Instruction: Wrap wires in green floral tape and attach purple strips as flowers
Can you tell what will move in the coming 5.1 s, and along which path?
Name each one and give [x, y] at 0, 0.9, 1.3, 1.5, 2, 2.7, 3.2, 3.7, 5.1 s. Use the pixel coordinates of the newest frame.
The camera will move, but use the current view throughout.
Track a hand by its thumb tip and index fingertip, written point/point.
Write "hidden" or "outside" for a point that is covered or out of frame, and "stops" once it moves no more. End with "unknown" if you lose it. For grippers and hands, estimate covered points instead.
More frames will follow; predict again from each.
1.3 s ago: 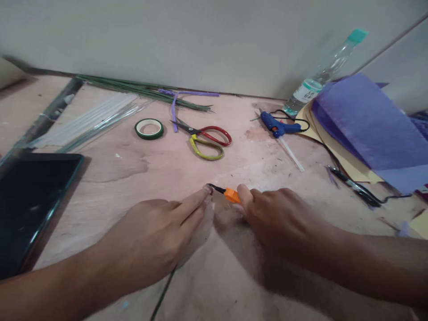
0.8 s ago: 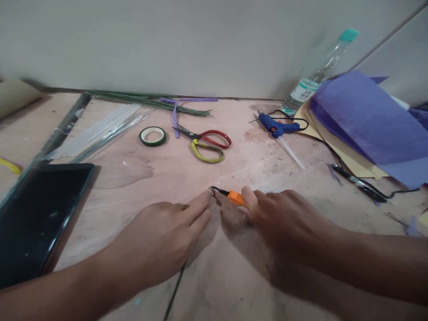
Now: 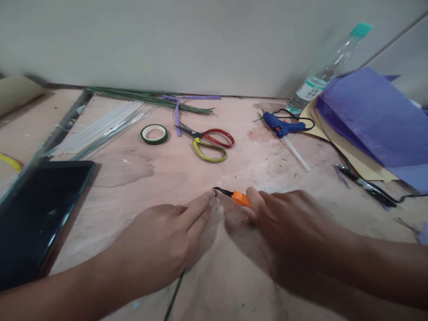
orange utility knife: [241, 199] [241, 199] [242, 199] [240, 201] [240, 201] [235, 198] [240, 200] [240, 202] [234, 194]
single green floral wire: [181, 279] [181, 279] [181, 280] [180, 281] [178, 282] [179, 294] [178, 292] [176, 290] [212, 263]
left hand: [188, 232]/[208, 210] [187, 231]/[211, 210] [190, 230]/[212, 209] [192, 229]/[208, 211] [195, 227]/[214, 212] [198, 237]/[213, 219] unknown
right hand: [262, 215]/[257, 215] [261, 214]/[257, 215] [269, 223]/[255, 216] [269, 224]/[253, 219] [261, 211]/[258, 217] [264, 208]/[251, 210] [266, 215]/[252, 213] [263, 219]/[255, 221] [252, 203]/[248, 203]

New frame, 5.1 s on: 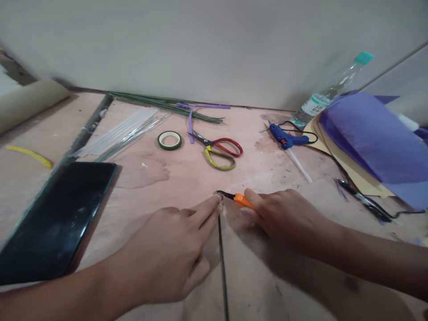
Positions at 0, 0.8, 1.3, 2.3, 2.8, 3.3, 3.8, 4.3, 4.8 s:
orange utility knife: [242, 201] [273, 144] stops
red and yellow handled scissors: [213, 148] [211, 148] [222, 156] [235, 210] [236, 215] [234, 226] [230, 234] [230, 244] [233, 254]
single green floral wire: [222, 263] [167, 246] [154, 238] [161, 250] [163, 248] [168, 267] [157, 290] [150, 299] [137, 306]
left hand: [201, 245]/[219, 213] [194, 188]/[190, 195] [205, 173]/[204, 183] [210, 199]/[220, 223] [213, 199]/[217, 233] [231, 215]/[230, 271] [215, 239]/[216, 275] [211, 246]/[209, 286] [202, 261]/[194, 292]
right hand: [258, 209]/[254, 209] [234, 161]/[229, 157] [233, 167]/[235, 163] [237, 264]/[244, 222] [227, 243]/[242, 232] [239, 292]/[240, 231] [231, 292]/[241, 234] [235, 313]/[240, 242] outside/[228, 257]

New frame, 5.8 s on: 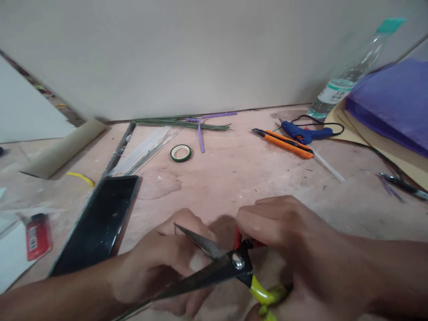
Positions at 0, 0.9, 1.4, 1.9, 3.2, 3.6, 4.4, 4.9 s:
red and yellow handled scissors: [241, 263] [241, 252] [243, 250] [242, 247] [242, 224] [239, 228] [245, 260] [246, 276]
single green floral wire: [137, 310] [148, 291] hidden hidden [164, 270] [166, 276] [145, 313] hidden
left hand: [206, 262]/[181, 310] [211, 250]/[193, 293] unknown
right hand: [241, 307]/[244, 267] outside/[213, 271] outside/[204, 269] [233, 308]/[212, 263] [222, 256]/[247, 247] [218, 262]/[247, 260] outside/[231, 267] [236, 316]/[248, 261]

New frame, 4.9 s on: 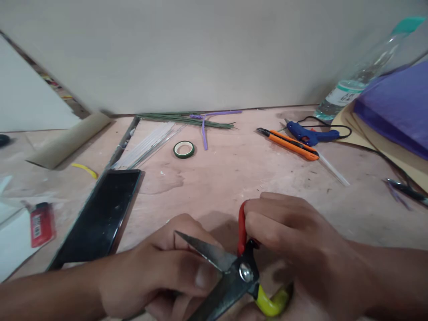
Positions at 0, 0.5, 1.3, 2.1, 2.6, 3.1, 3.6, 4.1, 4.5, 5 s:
red and yellow handled scissors: [247, 274] [249, 283] [253, 287] [242, 303] [252, 170] [259, 139] stops
single green floral wire: hidden hidden hidden hidden [173, 272] [189, 288] [233, 221] [232, 221] [237, 177] [247, 177]
left hand: [225, 288]/[183, 301] [225, 290]/[181, 307] [226, 299]/outside [241, 288]/[188, 311] [224, 221]/[211, 259] [243, 248]/[233, 282] [229, 224]/[209, 251] [228, 224]/[211, 247] [198, 197]/[190, 207] [190, 165]/[186, 174]
right hand: [235, 313]/[250, 259] [235, 319]/[251, 270] [233, 320]/[265, 285] [250, 282]/[286, 296] [249, 177]/[271, 181] [239, 244]/[235, 239] [260, 200]/[270, 216] [256, 214]/[253, 221] [280, 163]/[284, 171] [296, 176]/[298, 181]

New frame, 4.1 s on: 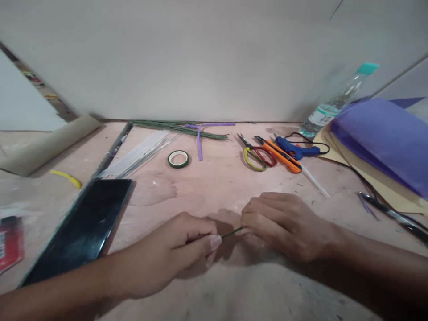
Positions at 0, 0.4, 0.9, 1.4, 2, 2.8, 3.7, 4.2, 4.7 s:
single green floral wire: [229, 235] [232, 189] [241, 188] [225, 187] [238, 177] [239, 182] [236, 181] [238, 182] [237, 186]
left hand: [225, 238]/[208, 263] [194, 209]/[184, 219] [187, 176]/[181, 184] [199, 197]/[198, 189] [184, 197]/[186, 204] [193, 196]/[187, 208] [189, 186]/[183, 201] [187, 187]/[184, 201] [188, 192]/[183, 206]
right hand: [253, 228]/[248, 234] [273, 176]/[275, 184] [286, 189]/[288, 193] [261, 183]/[265, 185] [284, 165]/[283, 165] [284, 167]/[285, 178] [281, 174]/[289, 188] [284, 169]/[290, 189] [283, 177]/[292, 190]

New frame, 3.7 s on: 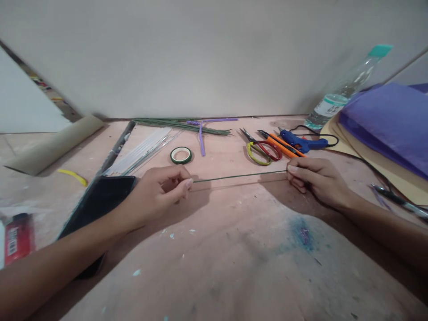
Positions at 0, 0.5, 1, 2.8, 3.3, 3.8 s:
single green floral wire: [239, 176] [241, 176] [240, 181] [232, 177] stops
bunch of translucent glue sticks: [138, 151] [138, 151] [138, 151] [145, 143] [133, 149] [126, 133]
left hand: [191, 182]/[185, 196] [189, 183]/[186, 197] [190, 187]/[186, 202] [155, 138]/[150, 128] [150, 147]/[147, 140] [146, 126]/[145, 120]
right hand: [287, 168]/[295, 182] [290, 163]/[296, 183] [288, 171]/[298, 184] [281, 169]/[271, 160] [276, 174]/[270, 172] [276, 175]/[270, 174]

